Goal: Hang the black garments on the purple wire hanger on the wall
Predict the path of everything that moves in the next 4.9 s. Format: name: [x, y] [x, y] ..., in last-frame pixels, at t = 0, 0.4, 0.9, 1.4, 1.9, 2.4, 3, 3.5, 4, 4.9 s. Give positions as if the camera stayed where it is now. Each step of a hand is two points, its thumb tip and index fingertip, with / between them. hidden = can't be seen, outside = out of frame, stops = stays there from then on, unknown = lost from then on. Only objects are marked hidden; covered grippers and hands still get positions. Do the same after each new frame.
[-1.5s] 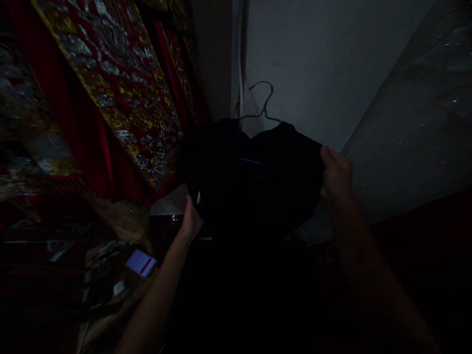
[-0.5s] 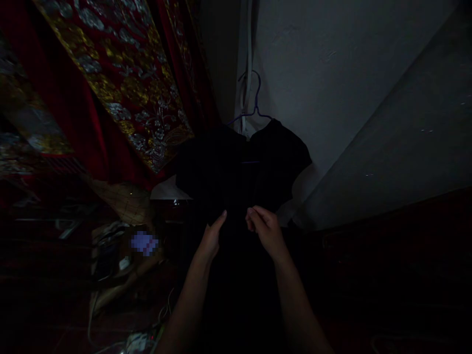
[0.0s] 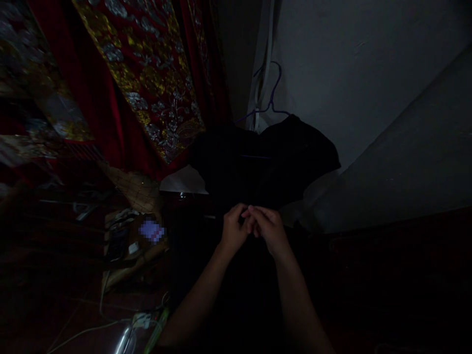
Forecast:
black short-sleeved garment: [254, 192] [250, 189] [258, 192] [241, 194] [245, 242] [261, 246] [256, 240] [235, 220] [248, 208] [264, 202]
purple wire hanger: [269, 111] [269, 111] [269, 111] [269, 111] [269, 111] [269, 111] [269, 111] [269, 111] [284, 109] [266, 105]
left hand: [250, 214]/[251, 216] [251, 215]/[254, 216] [267, 142]/[271, 144] unknown
right hand: [249, 205]/[245, 217] [273, 143]/[269, 153] [270, 142]/[264, 156] [257, 185]/[253, 197] [255, 200]/[254, 200] [275, 192]/[267, 190] [276, 176]/[280, 189] [275, 146]/[273, 146] [290, 154]/[297, 165] unknown

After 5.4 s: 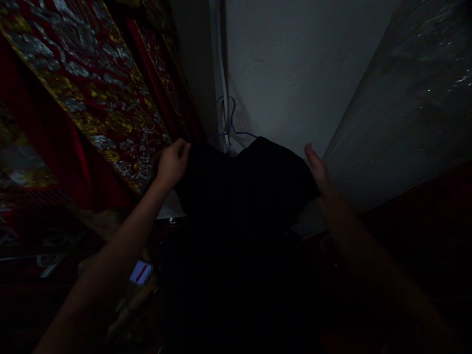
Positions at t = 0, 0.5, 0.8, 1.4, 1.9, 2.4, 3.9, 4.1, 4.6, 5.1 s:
black short-sleeved garment: [240, 211] [254, 220] [210, 240] [234, 201] [230, 206] [233, 208] [221, 212] [225, 225] [236, 256] [226, 239]
purple wire hanger: [231, 133] [229, 138] [208, 182] [230, 129] [221, 137] stops
left hand: [192, 144]/[193, 149] [212, 139]/[224, 143] [216, 186]/[216, 193] [230, 128]/[229, 133] [205, 189]/[208, 185] [234, 226]/[234, 225] unknown

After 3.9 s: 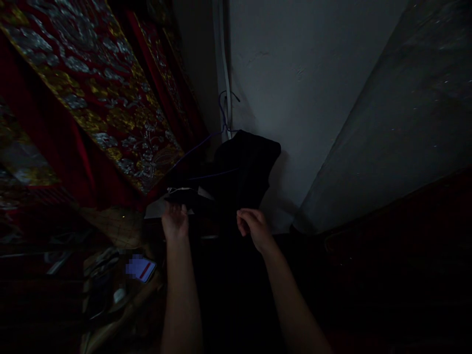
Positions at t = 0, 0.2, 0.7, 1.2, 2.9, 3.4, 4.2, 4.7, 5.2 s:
black short-sleeved garment: [225, 211] [229, 224] [241, 257] [230, 239] [236, 210] [214, 226] [231, 200] stops
purple wire hanger: [223, 135] [223, 135] [223, 135] [223, 135] [226, 131] [201, 159] [229, 118] [237, 131] [237, 131]
right hand: [238, 211]/[240, 223] [244, 214]/[246, 227] [235, 210]/[230, 211] [241, 158]/[239, 159] [318, 131]/[282, 141] [248, 196]/[242, 169] [258, 165]/[264, 131] [236, 218]/[239, 231] [240, 223]/[241, 231]

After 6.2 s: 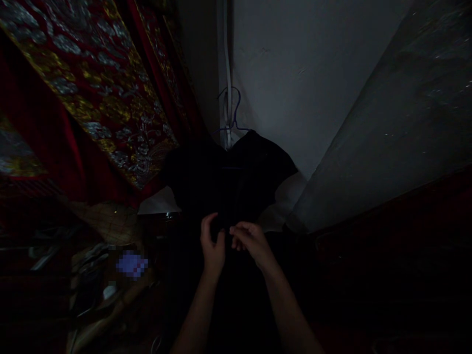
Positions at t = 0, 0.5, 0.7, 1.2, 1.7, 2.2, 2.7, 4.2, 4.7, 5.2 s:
black short-sleeved garment: [229, 202] [231, 202] [236, 203] [233, 207] [218, 207] [234, 253] [236, 241] [243, 205] [238, 206] [256, 193]
purple wire hanger: [235, 128] [235, 128] [235, 128] [235, 128] [235, 128] [235, 128] [235, 128] [235, 125] [235, 127] [262, 98]
left hand: [221, 226]/[215, 216] [239, 229]/[238, 233] [230, 201]/[229, 189] [234, 164]/[236, 166] [172, 175]/[175, 175] [210, 198]/[211, 200] [228, 221]/[233, 218] [194, 146]/[197, 145] [198, 141]/[200, 135] [210, 133]/[211, 126]
right hand: [229, 227]/[231, 235] [245, 158]/[244, 166] [241, 155]/[239, 165] [237, 162]/[240, 171] [238, 194]/[240, 202] [238, 212]/[238, 211] [247, 176]/[236, 169] [308, 140]/[301, 146] unknown

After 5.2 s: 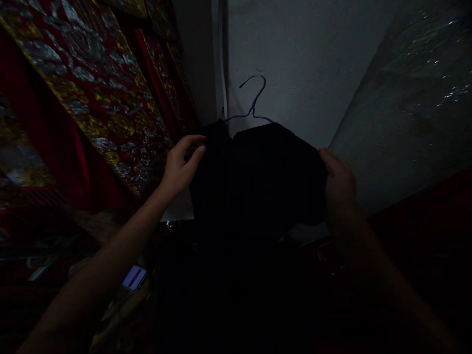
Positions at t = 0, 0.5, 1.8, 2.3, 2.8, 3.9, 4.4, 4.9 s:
black short-sleeved garment: [251, 202] [214, 242] [233, 213] [231, 216] [227, 215] [216, 213] [232, 235] [228, 275]
purple wire hanger: [251, 116] [206, 166] [224, 144] stops
left hand: [207, 146]/[208, 139] [212, 168]/[205, 183] [232, 236]/[235, 235] [229, 240]/[235, 236] [232, 241]/[234, 242] [165, 159]/[174, 162] [209, 216]/[207, 217] [224, 212]/[225, 209]
right hand: [316, 151]/[300, 157] [250, 298]/[240, 276] [234, 228]/[236, 243] [231, 234]/[234, 246] [236, 206]/[235, 217] [228, 196]/[226, 209] [256, 213]/[253, 224] [224, 228]/[221, 223]

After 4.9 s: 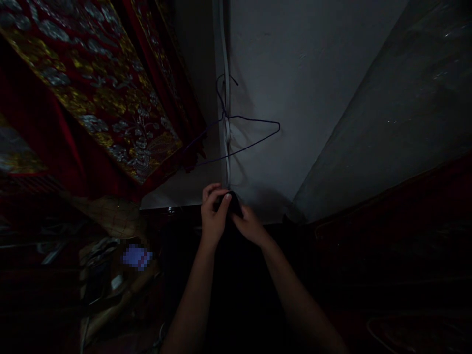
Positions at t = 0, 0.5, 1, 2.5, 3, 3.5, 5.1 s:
black short-sleeved garment: [232, 256] [230, 228] [225, 216] [234, 193] [213, 214] [231, 200] [225, 191]
purple wire hanger: [226, 125] [226, 125] [226, 125] [220, 114] [194, 148] [250, 125] [233, 115]
left hand: [228, 195]/[228, 193] [202, 210]/[203, 210] [184, 170]/[176, 179] [194, 128]/[200, 125] [216, 137]/[221, 134] [202, 159]/[215, 164] unknown
right hand: [227, 212]/[224, 207] [251, 155]/[251, 159] [261, 158]/[270, 166] [331, 111]/[278, 128] [239, 194]/[230, 179] [272, 170]/[283, 141] [235, 203]/[235, 211]

